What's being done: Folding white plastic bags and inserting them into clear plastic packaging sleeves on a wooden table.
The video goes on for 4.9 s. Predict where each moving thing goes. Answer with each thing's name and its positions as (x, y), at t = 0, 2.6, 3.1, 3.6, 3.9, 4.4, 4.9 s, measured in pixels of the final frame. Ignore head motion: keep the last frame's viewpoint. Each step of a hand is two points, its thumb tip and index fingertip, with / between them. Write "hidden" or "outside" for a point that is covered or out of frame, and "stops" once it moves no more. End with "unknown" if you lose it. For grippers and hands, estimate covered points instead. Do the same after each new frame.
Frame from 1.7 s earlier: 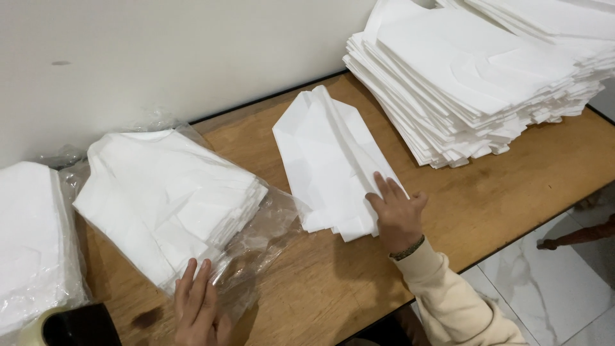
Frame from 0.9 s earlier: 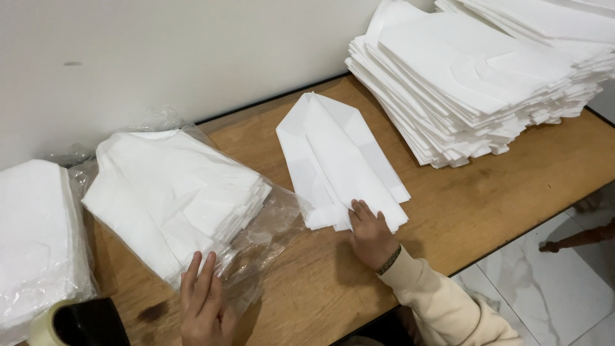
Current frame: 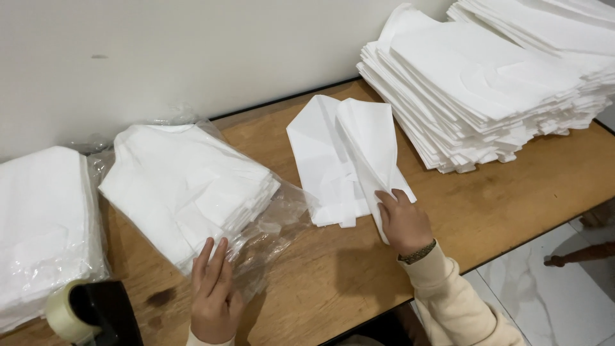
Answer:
white folded bag with handles: (375, 161) hidden (230, 244) (191, 257) (218, 254) (237, 243) (245, 245)
left hand: (223, 276)/(233, 257) (209, 281)/(214, 255) (214, 284)/(221, 267) (210, 288)/(216, 268) (206, 285)/(219, 265) (209, 285)/(223, 265) (212, 287)/(218, 262)

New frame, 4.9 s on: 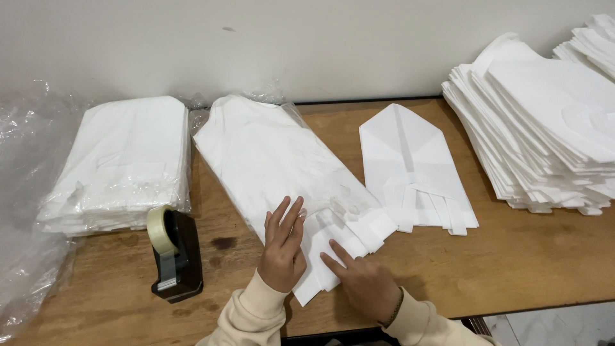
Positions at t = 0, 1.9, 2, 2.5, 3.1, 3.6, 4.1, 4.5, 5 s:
left hand: (287, 240)/(305, 216) (297, 234)/(309, 218) (296, 237)/(310, 219) (291, 241)/(296, 226) (284, 241)/(292, 228) (290, 240)/(301, 222) stops
right hand: (351, 271)/(325, 256) (305, 234)/(304, 236) (328, 237)/(315, 234) (453, 201)/(465, 197) (444, 203)/(462, 204) (474, 209)/(461, 197) (406, 227)/(412, 216) (412, 226)/(408, 190) (429, 204)/(437, 206)

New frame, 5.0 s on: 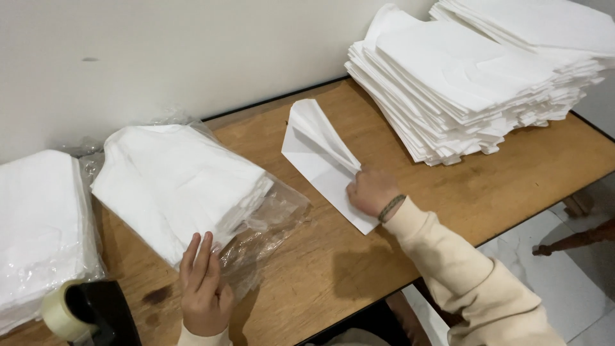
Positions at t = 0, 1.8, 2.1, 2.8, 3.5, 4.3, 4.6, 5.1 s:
white folded bag with handles: (327, 163) hidden (360, 269) (224, 255) (180, 243) (210, 220) (213, 219) (200, 216)
left hand: (209, 270)/(219, 251) (210, 274)/(222, 246) (210, 272)/(221, 246) (203, 283)/(213, 255) (205, 276)/(219, 252) stops

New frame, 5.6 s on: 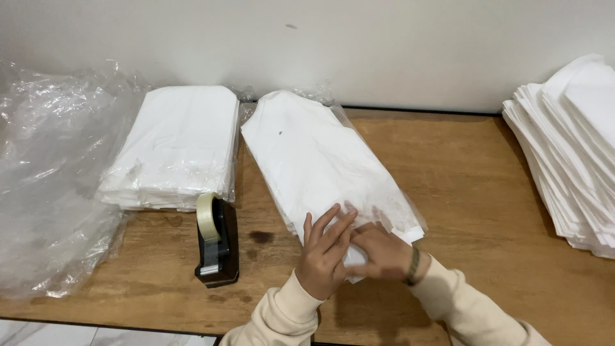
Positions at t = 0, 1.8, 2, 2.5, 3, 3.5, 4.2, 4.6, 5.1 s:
clear plastic sleeve filled with white bags: (317, 166) (323, 171) (327, 173) (322, 172) (383, 180) (396, 188) (396, 190) (392, 185) (389, 181)
left hand: (334, 240)/(354, 230) (336, 263)/(350, 258) (322, 263)/(316, 240) (311, 236)/(296, 219) (316, 220)/(322, 222) (334, 237)/(331, 230) (375, 258)/(372, 222) (385, 251)/(391, 247) (389, 247)/(379, 202)
right hand: (343, 256)/(330, 224) (339, 255)/(329, 236) (374, 273)/(376, 275) (413, 225)/(409, 211) (468, 265)/(454, 250) (462, 277)/(474, 308) (403, 282)/(397, 260) (410, 253)/(423, 221) (404, 237)/(418, 205)

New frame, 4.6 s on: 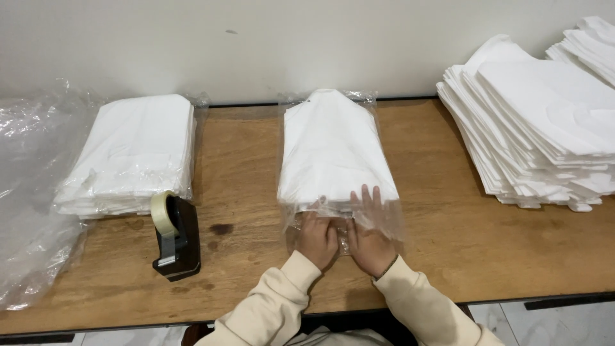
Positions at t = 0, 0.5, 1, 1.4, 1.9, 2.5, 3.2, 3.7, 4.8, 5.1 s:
clear plastic sleeve filled with white bags: (334, 165) (333, 163) (332, 160) (331, 157) (333, 156) (337, 154) (340, 155) (344, 153) (349, 150) (349, 149)
left hand: (330, 224)/(334, 220) (332, 219)/(320, 181) (323, 205)/(317, 178) (321, 202)/(295, 183) (301, 184)/(284, 180) (299, 172)/(290, 176) (307, 172)/(287, 176) (295, 172)/(288, 175) (337, 210)/(327, 197) (335, 214)/(344, 205)
right hand: (349, 222)/(357, 191) (348, 211)/(354, 179) (368, 204)/(371, 179) (353, 194)/(375, 178) (366, 188)/(389, 173) (379, 182)/(390, 177) (375, 175)/(391, 174) (391, 174)/(406, 177) (355, 163)/(353, 175) (355, 175)/(358, 201)

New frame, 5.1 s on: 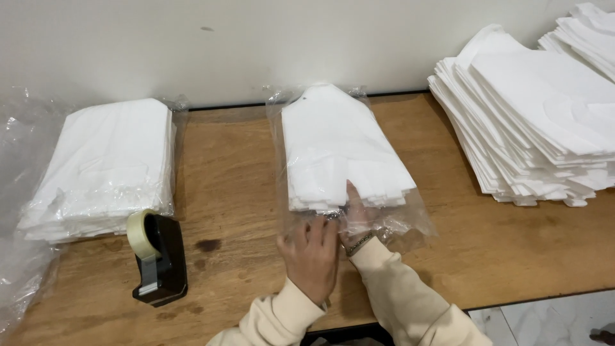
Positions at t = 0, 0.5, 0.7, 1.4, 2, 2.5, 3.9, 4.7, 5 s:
clear plastic sleeve filled with white bags: (340, 161) (325, 161) (327, 164) (322, 167) (323, 174) (316, 177) (320, 174) (325, 178) (326, 188)
left hand: (329, 233)/(337, 224) (302, 264)/(307, 263) (274, 267)/(274, 267) (252, 267)/(244, 277) (311, 267)/(318, 249) (322, 227)/(310, 202) (272, 265)/(265, 246) (275, 199)/(271, 204) (263, 188)/(263, 193)
right hand: (348, 183)/(352, 208) (336, 182)/(352, 184) (337, 184)/(356, 187) (332, 183)/(339, 198) (339, 235)/(361, 210) (338, 228)/(336, 196) (430, 217)/(428, 214) (376, 202)/(381, 215) (385, 183)/(379, 206)

